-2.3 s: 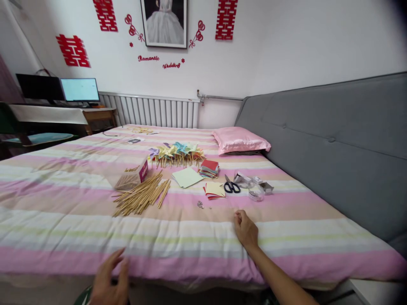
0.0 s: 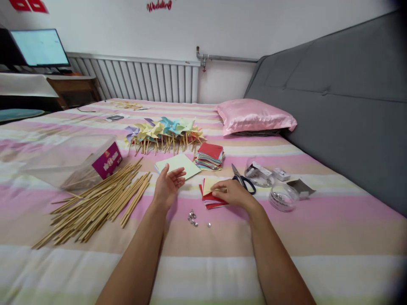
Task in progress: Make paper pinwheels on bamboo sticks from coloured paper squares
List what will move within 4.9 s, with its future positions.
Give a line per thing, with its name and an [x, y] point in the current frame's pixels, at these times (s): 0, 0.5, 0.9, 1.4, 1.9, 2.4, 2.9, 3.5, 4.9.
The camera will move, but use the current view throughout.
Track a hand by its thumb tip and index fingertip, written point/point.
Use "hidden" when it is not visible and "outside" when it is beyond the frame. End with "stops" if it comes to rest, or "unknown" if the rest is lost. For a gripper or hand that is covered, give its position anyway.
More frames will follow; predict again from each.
pale yellow paper square with diagonal cuts: [215, 186] [220, 166] [191, 179] [204, 186] [205, 187] [203, 186] [206, 186] [205, 184] [200, 184]
left hand: [172, 165]/[184, 170] [187, 170]/[196, 177] [176, 166]/[198, 168] [201, 181]/[207, 178] [203, 183]/[207, 182] [200, 179]/[204, 179] [194, 175]/[198, 174] [206, 186]/[207, 186] [198, 181]/[201, 182]
right hand: [214, 194]/[211, 192] [232, 166]/[226, 162] [190, 201]/[188, 193] [207, 176]/[220, 158] [213, 172]/[209, 175] [208, 179]/[208, 173] [211, 179]/[211, 175] [215, 171]/[214, 171] [219, 173]/[216, 167]

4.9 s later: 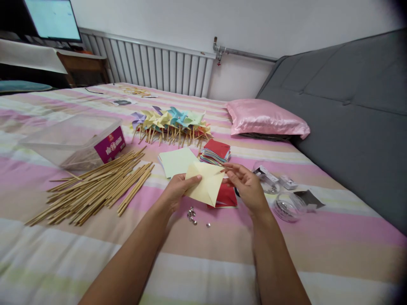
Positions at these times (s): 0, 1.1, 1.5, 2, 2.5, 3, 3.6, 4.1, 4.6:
left hand: [204, 177]/[205, 178] [205, 180]/[207, 181] [206, 180]/[208, 183] [207, 179]/[208, 184] [208, 181]/[209, 184] [207, 180]/[207, 182] [207, 180]/[209, 180] [208, 182]/[209, 182] [200, 174]/[199, 171]
right hand: [227, 171]/[224, 164] [214, 193]/[211, 194] [210, 185]/[210, 191] [210, 183]/[212, 189] [210, 182]/[212, 190] [209, 182]/[216, 172] [211, 179]/[209, 177] [211, 180]/[210, 176] [218, 174]/[219, 167]

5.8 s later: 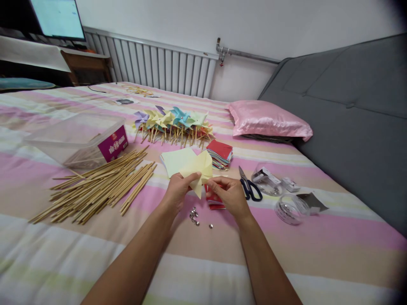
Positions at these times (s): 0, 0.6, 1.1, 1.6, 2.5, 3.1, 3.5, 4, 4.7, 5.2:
pale yellow paper square with diagonal cuts: [200, 174] [203, 173] [206, 173] [206, 173] [205, 172] [214, 178] [211, 186] [205, 181] [197, 175] [200, 173]
left hand: [203, 173]/[202, 174] [206, 175]/[206, 174] [209, 176]/[209, 174] [210, 176]/[211, 175] [207, 173]/[206, 170] [204, 171]/[208, 178] [214, 187]/[212, 186] [207, 181]/[206, 179] [200, 175]/[199, 170] [203, 175]/[202, 175]
right hand: [209, 182]/[206, 182] [210, 178]/[209, 184] [211, 177]/[211, 184] [211, 176]/[213, 185] [210, 176]/[210, 175] [220, 176]/[219, 175] [213, 184]/[213, 185] [216, 177]/[219, 170] [202, 190]/[198, 186] [207, 178]/[204, 183]

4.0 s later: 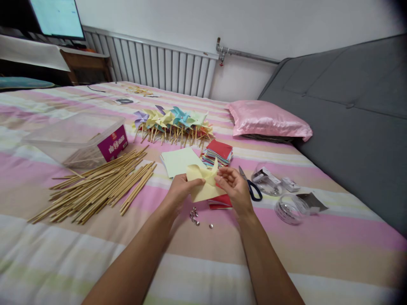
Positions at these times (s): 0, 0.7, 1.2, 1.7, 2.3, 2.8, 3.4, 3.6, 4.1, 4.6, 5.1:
pale yellow paper square with diagonal cuts: [205, 180] [197, 174] [200, 173] [204, 172] [205, 172] [204, 172] [211, 181] [209, 187] [210, 189] [201, 179] [197, 176]
left hand: [208, 181]/[206, 179] [200, 174]/[199, 170] [203, 175]/[202, 175] [209, 177]/[206, 175] [210, 177]/[207, 175] [205, 174]/[205, 170] [206, 175]/[209, 179] [209, 182]/[206, 187] [209, 190]/[205, 192] [201, 179]/[200, 180] [197, 176]/[195, 172]
right hand: [216, 177]/[219, 170] [202, 190]/[198, 185] [208, 178]/[204, 182] [210, 177]/[210, 184] [210, 177]/[210, 183] [210, 176]/[218, 172] [213, 179]/[212, 177] [210, 185]/[210, 184] [209, 188]/[208, 186] [216, 177]/[220, 169] [202, 192]/[194, 186]

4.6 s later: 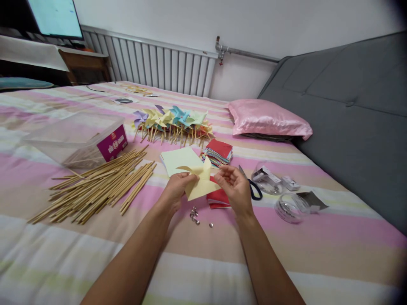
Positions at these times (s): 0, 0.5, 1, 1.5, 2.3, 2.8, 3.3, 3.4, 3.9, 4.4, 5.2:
pale yellow paper square with diagonal cuts: [201, 179] [196, 175] [198, 172] [202, 172] [204, 171] [190, 172] [178, 197] [176, 202] [173, 211] [170, 224] [173, 219]
left hand: [201, 179]/[199, 180] [196, 175]/[195, 171] [201, 175]/[198, 178] [204, 176]/[201, 181] [206, 178]/[205, 180] [191, 173]/[190, 176] [178, 201]/[174, 206] [175, 209]/[170, 213] [174, 216]/[168, 217] [170, 227]/[165, 226] [172, 223]/[167, 224]
right hand: [216, 176]/[220, 169] [202, 192]/[194, 185] [204, 179]/[202, 184] [208, 178]/[208, 185] [208, 179]/[207, 183] [212, 181]/[215, 180] [210, 234]/[210, 222] [212, 240]/[210, 225] [211, 236]/[208, 231] [208, 235]/[208, 235] [204, 225]/[207, 220]

